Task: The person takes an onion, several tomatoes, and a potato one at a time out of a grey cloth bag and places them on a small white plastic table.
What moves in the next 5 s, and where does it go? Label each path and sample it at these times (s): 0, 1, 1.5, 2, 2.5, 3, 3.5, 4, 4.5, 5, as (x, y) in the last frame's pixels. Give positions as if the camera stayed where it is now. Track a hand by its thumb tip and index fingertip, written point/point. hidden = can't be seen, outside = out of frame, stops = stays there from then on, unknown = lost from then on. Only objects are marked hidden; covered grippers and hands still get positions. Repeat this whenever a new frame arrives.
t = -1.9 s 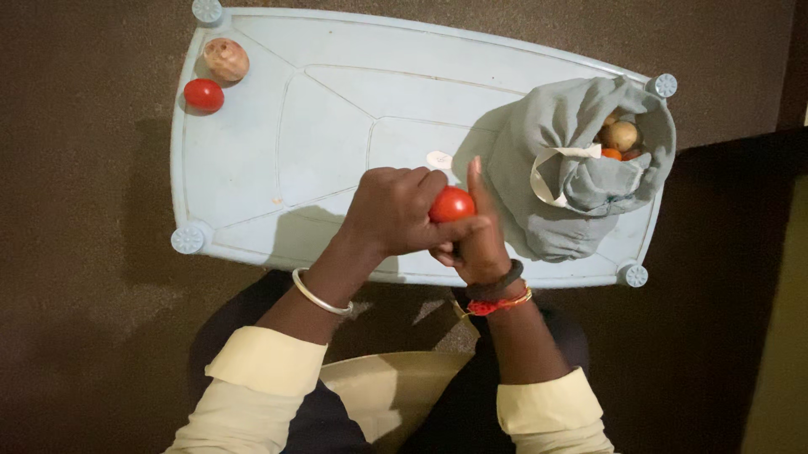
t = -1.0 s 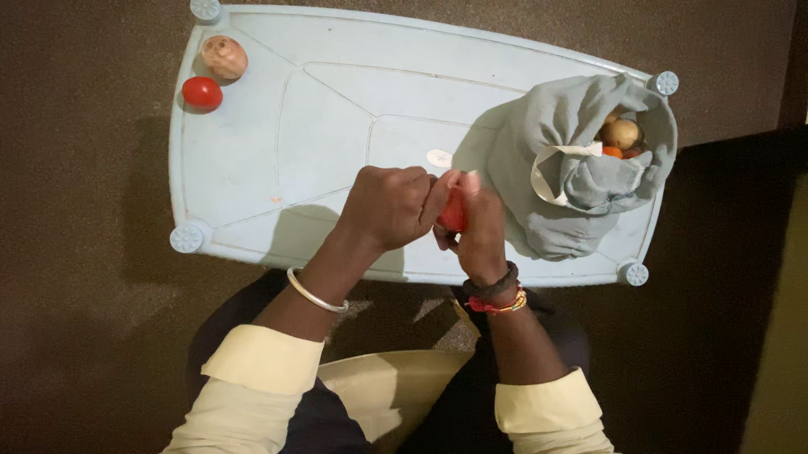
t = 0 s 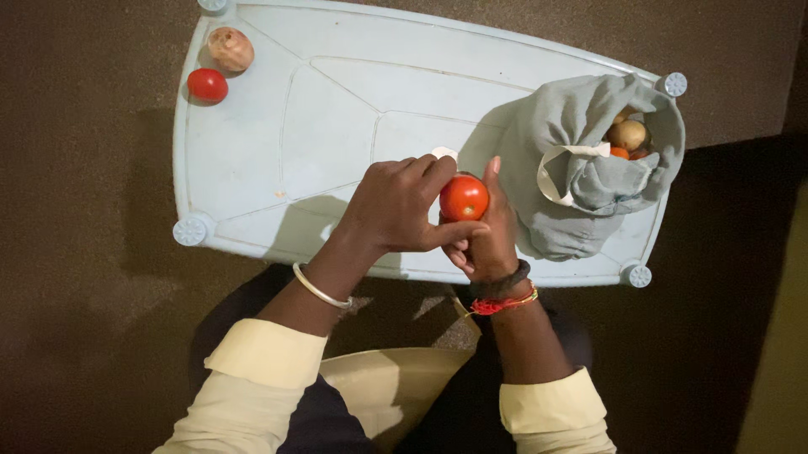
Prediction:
round red tomato: (463, 198) (466, 195) (467, 199) (446, 198) (453, 196) (461, 203) (457, 205) (446, 213) (449, 202) (464, 195)
left hand: (483, 225)/(436, 186) (476, 212)/(445, 177) (458, 177)/(430, 201) (456, 177)/(425, 205) (479, 213)/(429, 198) (480, 235)/(439, 189) (456, 178)/(427, 203) (452, 178)/(419, 210) (477, 227)/(448, 185) (474, 235)/(442, 177)
right hand: (503, 163)/(446, 201) (514, 161)/(451, 180) (503, 168)/(456, 178) (491, 179)/(444, 174) (503, 169)/(444, 191) (502, 163)/(439, 195) (499, 169)/(446, 183) (479, 176)/(438, 180) (510, 170)/(434, 186) (520, 160)/(442, 175)

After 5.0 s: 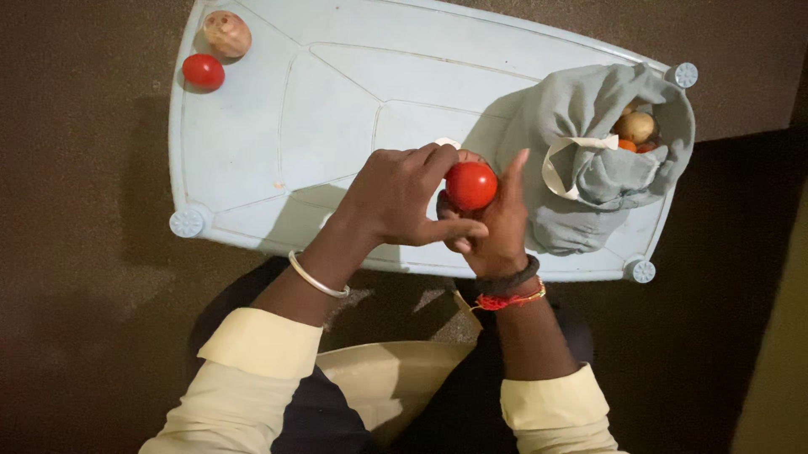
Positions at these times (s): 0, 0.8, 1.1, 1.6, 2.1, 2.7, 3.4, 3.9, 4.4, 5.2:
round red tomato: (471, 185) (455, 193) (453, 192) (446, 192) (458, 192) (387, 148) outside outside stops
left hand: (481, 226)/(449, 168) (489, 218)/(463, 164) (456, 162)/(436, 177) (456, 165)/(440, 176) (496, 222)/(470, 177) (431, 117)/(413, 120) (412, 95)/(402, 85) (426, 92)/(406, 110) (447, 111)/(425, 132) (464, 143)/(438, 163)
right hand: (529, 151)/(449, 165) (530, 149)/(439, 148) (488, 151)/(431, 164) (496, 165)/(433, 162) (527, 153)/(470, 206) (425, 149)/(422, 140) (291, 10)/outside (296, 28)/outside (404, 96)/(399, 59) (620, 134)/(648, 118)

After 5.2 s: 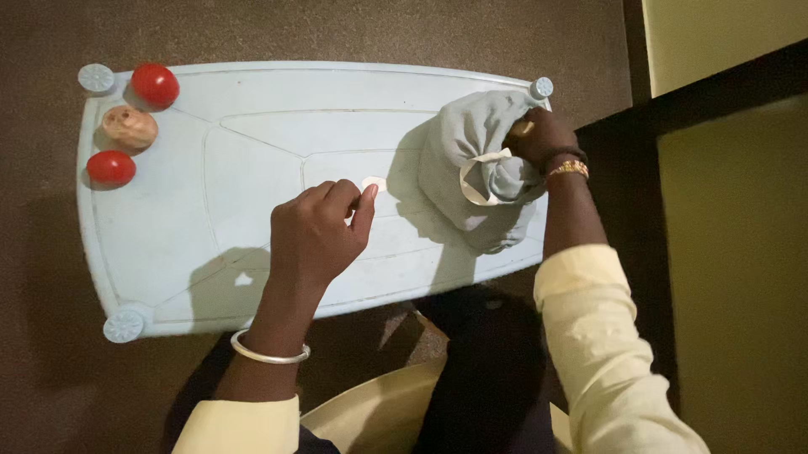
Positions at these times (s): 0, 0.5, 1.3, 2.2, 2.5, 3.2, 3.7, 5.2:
yellow potato: (523, 129) (376, 213) (367, 228) (373, 227) (369, 226) (374, 234) (378, 223) (354, 216)
left hand: (373, 189)/(354, 212) (381, 185)/(395, 192) (384, 253)/(367, 205) (389, 227)/(354, 228) (388, 249)/(358, 197) (388, 233)/(367, 207) (401, 247)/(365, 188) (325, 216)/(353, 189)
right hand: (506, 143)/(524, 125) (462, 175)/(441, 161) (406, 186)/(343, 199) (405, 190)/(355, 246) (393, 189)/(349, 231) (395, 195)/(349, 229) (422, 184)/(360, 195) (354, 239)/(350, 189)

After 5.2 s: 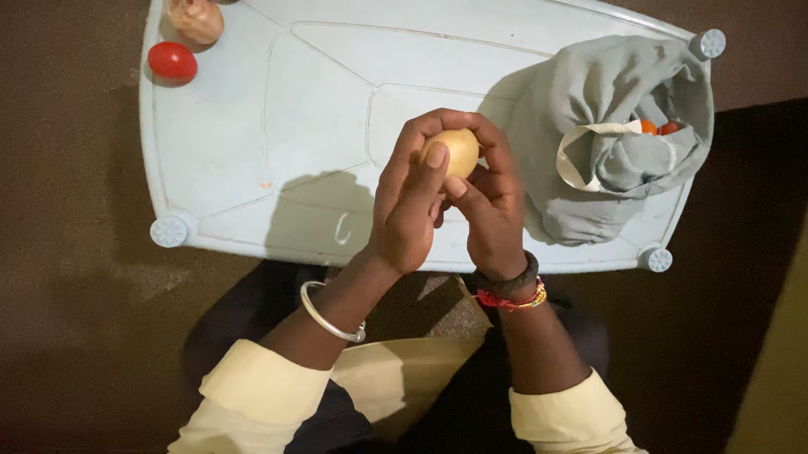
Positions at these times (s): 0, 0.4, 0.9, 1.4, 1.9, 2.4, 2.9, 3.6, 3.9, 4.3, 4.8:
yellow potato: (453, 154) (459, 153) (460, 157) (468, 164) (471, 165) (481, 161) (484, 164) (485, 163) (491, 163) (488, 160) (495, 167)
left hand: (429, 145)/(462, 120) (453, 148)/(474, 100) (445, 157)/(479, 105) (453, 174)/(491, 114) (451, 208)/(491, 110) (480, 199)/(492, 106) (484, 198)/(497, 119) (480, 196)/(490, 125) (489, 197)/(496, 120) (488, 194)/(486, 130) (491, 200)/(506, 132)
right hand: (450, 181)/(457, 119) (483, 182)/(468, 111) (473, 184)/(467, 122) (487, 165)/(474, 124) (505, 162)/(476, 127) (499, 179)/(478, 115) (495, 177)/(477, 123) (495, 176)/(484, 120) (548, 143)/(485, 122) (527, 170)/(490, 122) (520, 177)/(490, 130)

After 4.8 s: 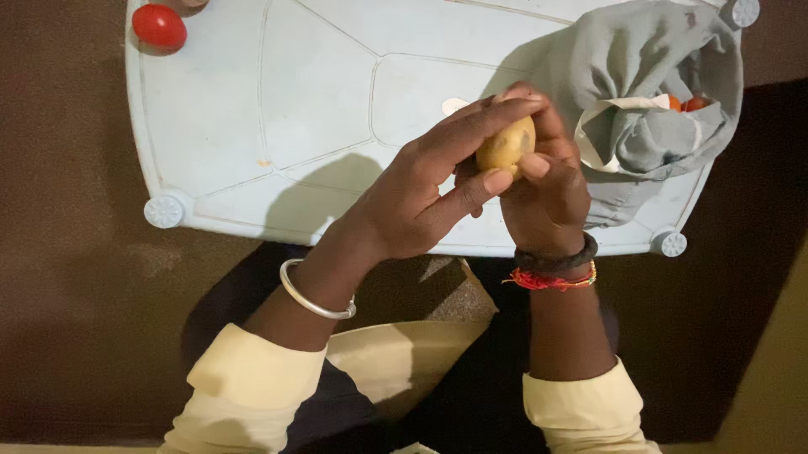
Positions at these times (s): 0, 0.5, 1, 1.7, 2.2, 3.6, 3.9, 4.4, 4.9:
yellow potato: (506, 145) (501, 149) (476, 164) (465, 181) (464, 182) (451, 181) stops
left hand: (502, 181)/(519, 107) (501, 167)/(524, 96) (463, 156)/(507, 138) (462, 158)/(496, 158) (464, 160)/(492, 168) (448, 150)/(472, 165) (439, 142)/(465, 158) (441, 144)/(464, 156) (445, 145)/(468, 160)
right hand: (535, 156)/(502, 105) (544, 137)/(496, 113) (502, 166)/(472, 138) (490, 184)/(467, 155) (493, 184)/(469, 158) (532, 159)/(510, 132) (492, 184)/(488, 194) (479, 178)/(476, 184) (498, 155)/(496, 163)

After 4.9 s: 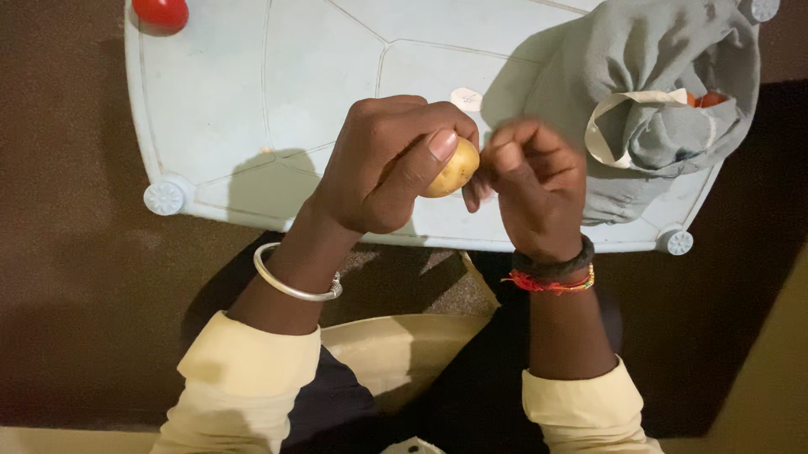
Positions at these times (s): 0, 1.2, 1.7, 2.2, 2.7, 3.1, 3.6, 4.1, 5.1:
yellow potato: (449, 166) (456, 154) (455, 166) (464, 167) (469, 163) (470, 151) (490, 116) (498, 119) (506, 140)
left hand: (447, 133)/(470, 150) (450, 95)/(479, 127) (443, 102)/(486, 141) (465, 116)/(483, 148) (466, 116)/(479, 148) (484, 138)/(488, 130) (509, 168)/(490, 69) (506, 162)/(515, 84) (503, 171)/(514, 124)
right hand: (502, 146)/(499, 155) (515, 134)/(488, 134) (507, 155)/(494, 148) (502, 157)/(497, 146) (476, 188)/(491, 138) (509, 152)/(499, 128) (536, 112)/(527, 101) (552, 108)/(518, 92) (562, 127)/(525, 114)

